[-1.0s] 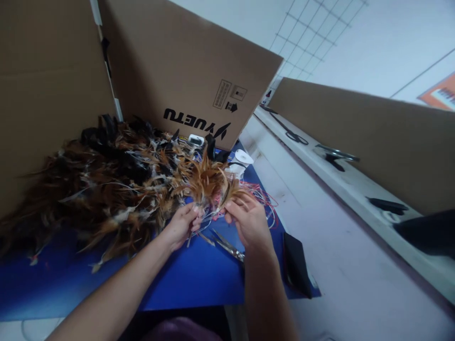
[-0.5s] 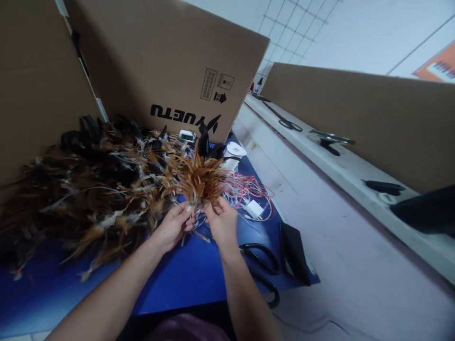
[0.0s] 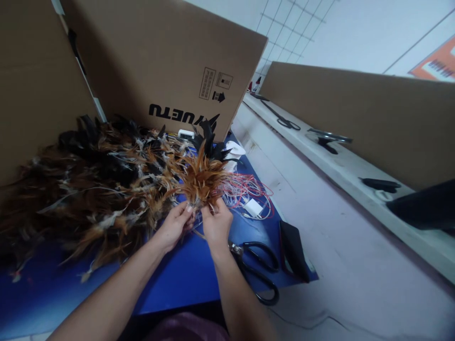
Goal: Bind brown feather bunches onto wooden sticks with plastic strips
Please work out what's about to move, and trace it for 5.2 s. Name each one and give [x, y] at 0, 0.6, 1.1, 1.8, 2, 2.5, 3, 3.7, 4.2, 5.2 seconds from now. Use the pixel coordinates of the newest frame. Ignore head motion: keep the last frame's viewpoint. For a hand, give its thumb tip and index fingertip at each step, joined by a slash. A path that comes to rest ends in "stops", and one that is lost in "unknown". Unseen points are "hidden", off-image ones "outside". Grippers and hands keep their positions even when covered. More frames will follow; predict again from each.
left hand: [197, 206]/[192, 215] [196, 206]/[194, 212] [196, 207]/[194, 211] [196, 208]/[196, 208] [196, 208]/[195, 211] [188, 207]/[193, 205] [187, 207]/[191, 208] [189, 203]/[190, 215] stops
right hand: [206, 206]/[204, 203] [200, 203]/[199, 201] [199, 204]/[200, 201] [198, 207]/[197, 206] [198, 208]/[197, 206] [194, 208]/[191, 209] [192, 204]/[191, 210] [196, 205]/[193, 210] stops

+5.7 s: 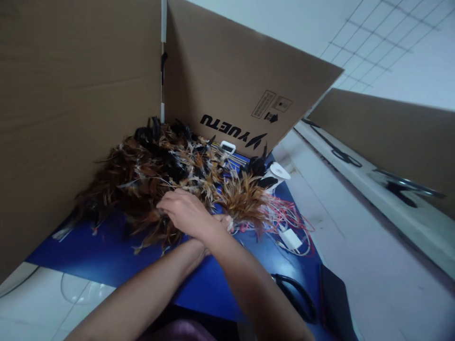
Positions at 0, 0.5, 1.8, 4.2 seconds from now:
small brown feather bunch: hidden [167, 190] [243, 209] hidden
right hand: [168, 209]/[160, 213] [182, 197]/[180, 193] [239, 223]/[241, 228] [187, 196]/[181, 196]

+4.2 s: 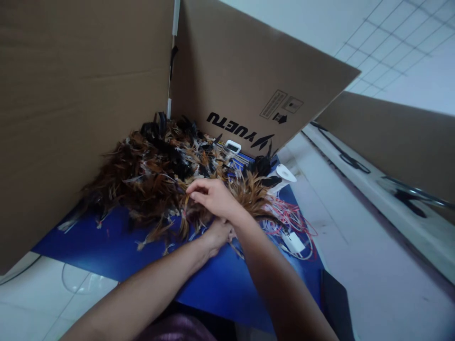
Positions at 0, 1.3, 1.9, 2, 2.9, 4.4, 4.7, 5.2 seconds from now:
brown and black feather bundle on a stick: [250, 194] [250, 192] [251, 193] [251, 192] [254, 192] [255, 188] [261, 193] [262, 196]
small brown feather bunch: hidden [190, 206] [248, 215] [247, 215] [245, 215] hidden hidden hidden
left hand: [238, 216]/[241, 214] [234, 215]/[236, 217] [246, 218]/[238, 227] [245, 218]/[237, 226] [247, 220]/[242, 230] [245, 216]/[239, 227] [244, 218]/[242, 224] [242, 219]/[238, 228]
right hand: [193, 194]/[187, 194] [186, 198]/[185, 199] [246, 226]/[239, 229] [246, 224]/[241, 227] [245, 221]/[243, 226] [250, 230]/[248, 226] [248, 223]/[245, 231] [247, 223]/[240, 228]

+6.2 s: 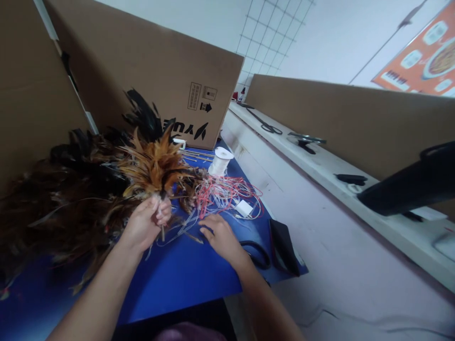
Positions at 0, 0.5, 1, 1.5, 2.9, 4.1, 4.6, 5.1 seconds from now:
right hand: [203, 228]/[197, 225] [191, 213]/[189, 216] [195, 214]/[194, 216] [206, 191]/[207, 194] [214, 198]/[212, 201] [203, 178]/[202, 173] [212, 175]/[209, 174] [220, 178]/[214, 173]

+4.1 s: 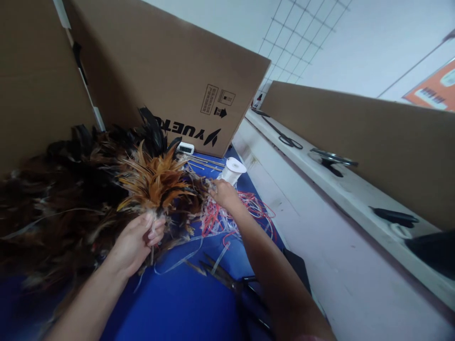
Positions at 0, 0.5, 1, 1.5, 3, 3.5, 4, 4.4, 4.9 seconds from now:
brown and black feather bundle on a stick: [156, 180] [155, 182] [155, 180] [168, 187] hidden hidden [211, 200] [219, 198] [204, 194]
tangle of red and white plastic strips: [226, 214] [223, 212] [223, 214] [221, 221] [236, 233] stops
left hand: [159, 216]/[149, 228] [159, 215]/[151, 226] [161, 218]/[152, 228] [166, 218]/[160, 232] unknown
right hand: [210, 192]/[209, 185] [220, 189]/[217, 188] [230, 197]/[224, 189] [232, 197]/[231, 195] [126, 276]/[120, 281] [122, 260]/[127, 251] [143, 240]/[138, 239] [147, 217]/[138, 218] [178, 235]/[173, 238]

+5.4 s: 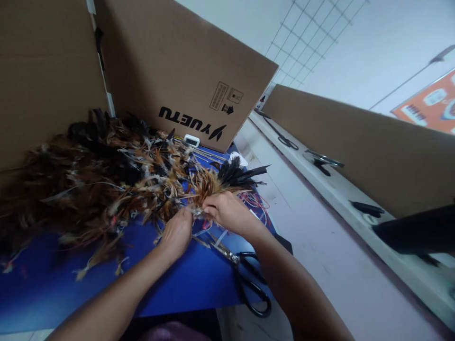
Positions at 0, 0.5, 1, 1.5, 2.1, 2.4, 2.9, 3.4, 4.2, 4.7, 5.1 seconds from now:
brown and black feather bundle on a stick: [212, 186] [211, 186] [212, 185] [211, 184] [211, 183] [212, 184] [211, 183] [233, 177] [223, 189] [224, 204] [223, 205]
small dark brown feather bunch: hidden hidden hidden hidden hidden hidden hidden hidden [166, 186] [203, 183] [207, 183]
right hand: [208, 208]/[207, 215] [203, 209]/[205, 213] [203, 212]/[203, 218] [202, 205]/[203, 212] [201, 206]/[202, 211] [201, 210]/[199, 215] [198, 207]/[200, 213] unknown

